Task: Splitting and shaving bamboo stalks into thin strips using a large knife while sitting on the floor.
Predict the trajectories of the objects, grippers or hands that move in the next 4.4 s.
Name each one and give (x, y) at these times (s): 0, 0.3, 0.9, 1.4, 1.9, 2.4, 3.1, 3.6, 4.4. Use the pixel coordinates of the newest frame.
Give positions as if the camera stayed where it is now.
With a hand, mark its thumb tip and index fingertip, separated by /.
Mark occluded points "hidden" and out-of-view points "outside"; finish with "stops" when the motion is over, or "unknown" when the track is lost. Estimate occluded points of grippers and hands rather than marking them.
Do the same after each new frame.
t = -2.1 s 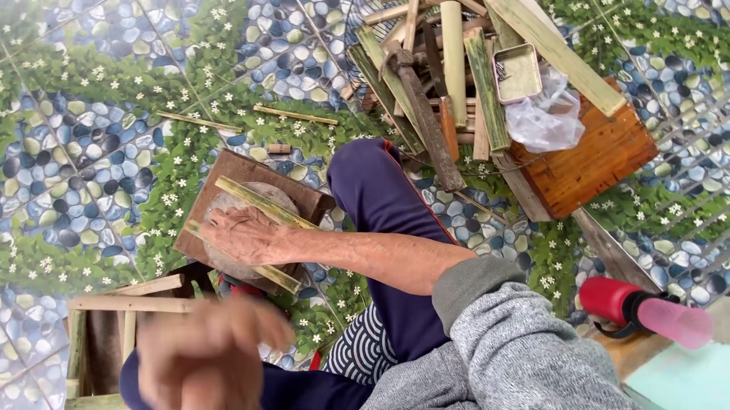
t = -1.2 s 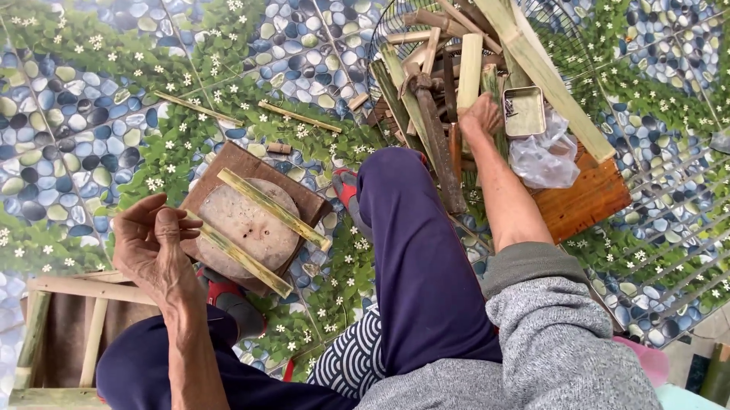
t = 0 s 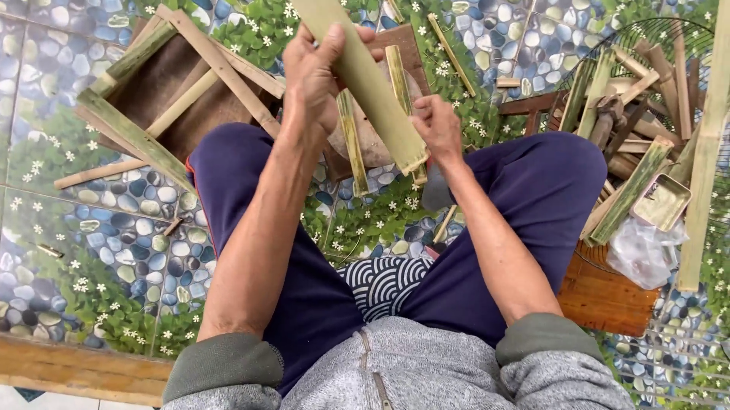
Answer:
wide pale bamboo slat: (362, 74) (349, 68) (323, 59) (355, 59) (354, 64) (354, 57) (357, 68) (378, 102) (411, 62)
narrow green bamboo strip: (404, 108) (404, 107) (393, 38) (391, 40) (390, 46) (391, 41) (387, 54) (393, 95) (385, 61)
left hand: (341, 25)/(339, 18) (321, 23)/(325, 17) (320, 9)/(351, 11) (356, 17)/(387, 12) (361, 20)/outside (362, 19)/(394, 19) (379, 27)/outside (382, 40)/(382, 41) (375, 33)/(380, 11)
right hand: (420, 106)/(415, 107) (403, 130)/(416, 117) (404, 103)/(416, 81) (404, 95)/(415, 74) (397, 96)/(410, 74) (400, 95)/(412, 72) (392, 96)/(400, 72) (391, 110)/(394, 88) (388, 119)/(380, 103)

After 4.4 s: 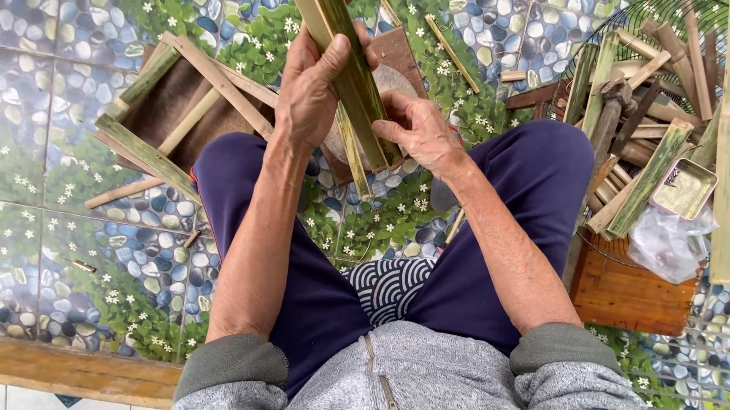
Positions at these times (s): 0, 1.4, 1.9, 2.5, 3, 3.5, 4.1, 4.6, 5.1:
wide pale bamboo slat: (339, 68) (386, 66) (379, 73) (386, 70) (388, 73) (388, 73) (396, 83) (392, 81) (392, 79)
narrow green bamboo strip: (360, 68) (399, 73) (395, 83) (394, 85) (393, 85) (393, 86) (402, 95) (400, 91) (399, 89)
left hand: (342, 42)/(347, 21) (399, 92)/(389, 62) (375, 87)/(383, 76) (363, 96)/(391, 73) (371, 91)/(390, 79) (371, 91)/(388, 86) (368, 105)/(378, 111) (380, 94)/(389, 97) (382, 92)/(379, 105)
right hand: (370, 123)/(363, 109) (387, 105)/(396, 84) (382, 107)/(395, 90) (379, 103)/(416, 51) (381, 104)/(419, 51) (383, 104)/(416, 50) (387, 110)/(421, 59) (388, 107)/(401, 72) (386, 104)/(412, 54)

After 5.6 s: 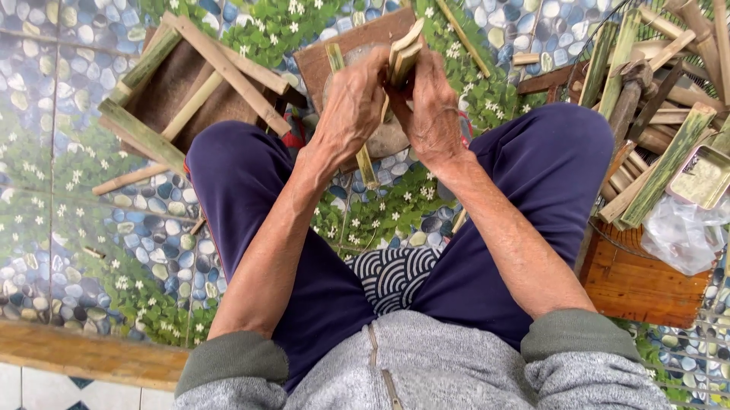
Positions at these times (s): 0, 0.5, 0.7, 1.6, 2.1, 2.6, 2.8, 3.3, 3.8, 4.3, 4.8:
wide pale bamboo slat: (398, 51) (393, 62) (398, 68) (401, 77) (399, 76) (401, 74) (385, 62) outside outside stops
narrow green bamboo strip: (404, 66) (385, 75) (386, 80) (385, 88) (384, 87) (386, 84) (373, 80) (341, 27) (329, 24) (336, 24) (334, 21)
left hand: (377, 79)/(392, 73) (397, 73)/(385, 61) (400, 78)/(391, 61) (401, 83)/(395, 71) (400, 83)/(400, 57) (397, 79)/(394, 70) (365, 66)/(362, 57) (248, 14)/(255, 2) (251, 11)/outside (268, 18)/outside (275, 14)/outside
right hand: (389, 88)/(415, 40) (387, 92)/(400, 52) (385, 83)/(395, 62) (396, 80)/(392, 72) (398, 80)/(392, 71) (400, 77)/(388, 59) (418, 63)/(413, 46) (498, 25)/(469, 10) (454, 39)/(441, 27) (457, 38)/(443, 29) (457, 37)/(446, 45)

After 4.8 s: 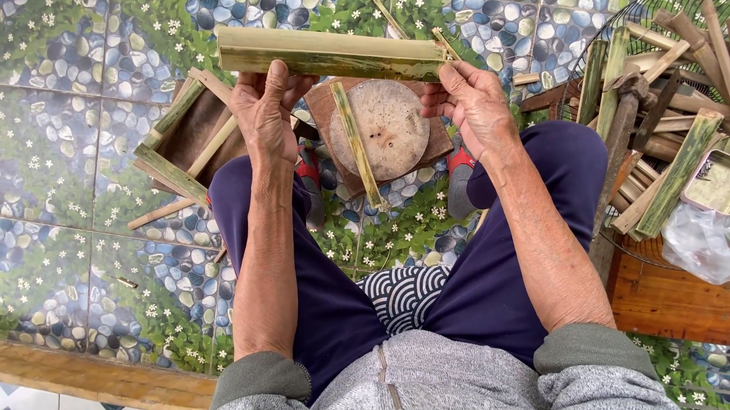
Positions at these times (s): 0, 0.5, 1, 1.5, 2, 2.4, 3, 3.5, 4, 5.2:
wide pale bamboo slat: (331, 44) (329, 53) (360, 66) (361, 69) (394, 92) (394, 95) (371, 71) (328, 56) (314, 62) (383, 88)
narrow green bamboo strip: (331, 66) (327, 72) (353, 85) (356, 86) (384, 105) (382, 107) (363, 91) (327, 74) (311, 79) (373, 101)
large knife with orange wooden handle: (647, 125) (647, 125) (647, 125) (647, 125) (647, 125) (650, 138) (643, 140) stops
left hand: (279, 65)/(266, 48) (294, 68)/(282, 51) (356, 82)/(341, 67) (358, 85)/(338, 65) (378, 98)/(370, 76) (375, 100)/(368, 83) (328, 76)/(324, 62) (269, 67)/(264, 72) (286, 60)/(262, 52) (367, 89)/(357, 71)
right hand: (442, 70)/(434, 77) (396, 104)/(423, 52) (374, 110)/(391, 75) (371, 126)/(387, 75) (613, 136)/(633, 124) (589, 163)/(613, 159) (629, 94)/(630, 87) (451, 59)/(424, 69) (405, 99)/(397, 102) (619, 171)/(624, 169)

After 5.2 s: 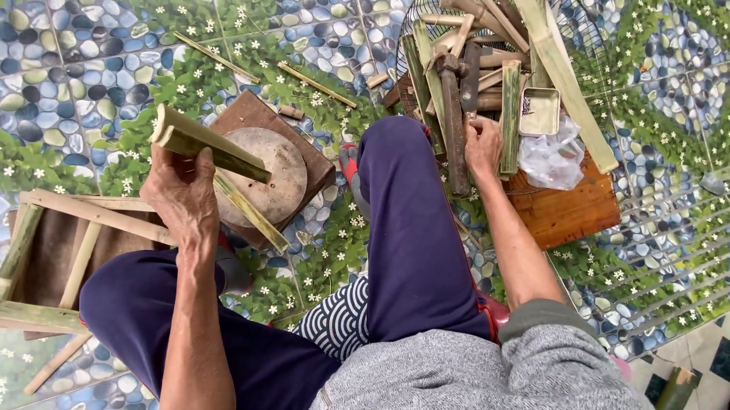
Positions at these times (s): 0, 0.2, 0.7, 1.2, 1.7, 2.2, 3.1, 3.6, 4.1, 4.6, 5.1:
wide pale bamboo slat: (217, 139) (220, 140) (218, 142) (213, 144) (210, 137) (212, 151) (216, 148) (179, 139) (144, 135) (133, 135) (150, 148)
narrow green bamboo strip: (213, 155) (215, 156) (215, 153) (211, 157) (209, 154) (206, 167) (215, 158) (180, 161) (156, 158) (148, 155) (176, 169)
large knife with orange wooden handle: (470, 102) (471, 105) (446, 37) (171, 127) (218, 108) (218, 112) (195, 128) (246, 106) (268, 96) (253, 100) (243, 101)
left hand: (201, 146)/(180, 134) (206, 151)/(182, 133) (214, 155)/(202, 156) (208, 157)/(199, 160) (200, 152)/(178, 129) (195, 155)/(168, 122) (217, 153)/(207, 142) (140, 153)/(131, 138) (74, 167)/(68, 153) (73, 168)/(71, 156) (104, 171)/(101, 164)
right hand: (469, 127)/(472, 124) (468, 126)/(480, 121) (442, 54)/(447, 28) (227, 154)/(217, 130) (241, 131)/(250, 119) (232, 133)/(229, 125) (236, 144)/(226, 126) (252, 111)/(256, 115) (264, 105)/(259, 95) (246, 118)/(251, 111) (241, 130)/(243, 117)

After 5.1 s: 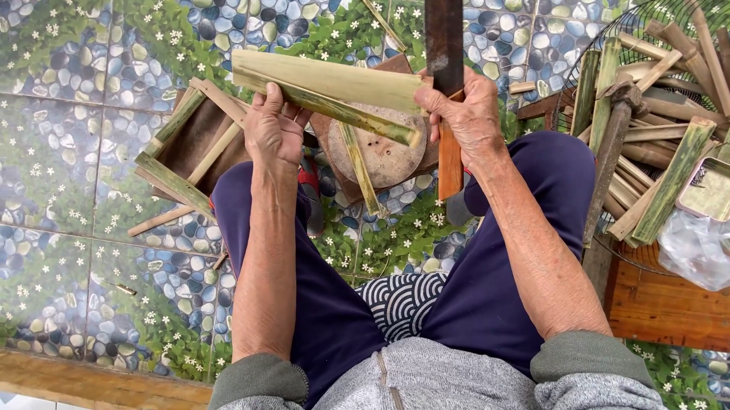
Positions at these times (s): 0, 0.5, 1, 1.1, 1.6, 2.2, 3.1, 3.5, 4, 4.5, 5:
wide pale bamboo slat: (333, 80) (340, 72) (344, 74) (343, 74) (382, 64) (396, 63) (371, 57) (340, 68) (330, 78) (326, 73) (327, 71)
narrow green bamboo strip: (325, 106) (327, 107) (330, 107) (324, 106) (311, 108) (312, 102) (323, 102) (326, 98) (338, 98) stops
large knife with orange wooden handle: (446, 66) (459, 63) (464, 66) (462, 67) (480, 55) (480, 57) (474, 66) (457, 65) (449, 61) (446, 64) (447, 70)
left hand: (274, 86)/(272, 78) (277, 82)/(278, 78) (277, 81)/(278, 78) (276, 83)/(275, 80) (273, 82)/(282, 78) (275, 82)/(281, 80) (281, 86)/(290, 82) (276, 84)/(273, 78) (278, 80)/(275, 71) (279, 77)/(272, 65) (274, 76)/(268, 64)
right hand: (417, 93)/(422, 80) (430, 77)/(432, 70) (433, 79)/(437, 71) (434, 81)/(437, 71) (449, 76)/(448, 68) (449, 76)/(449, 62) (444, 72)/(449, 65) (432, 80)/(434, 71) (425, 86)/(428, 78) stops

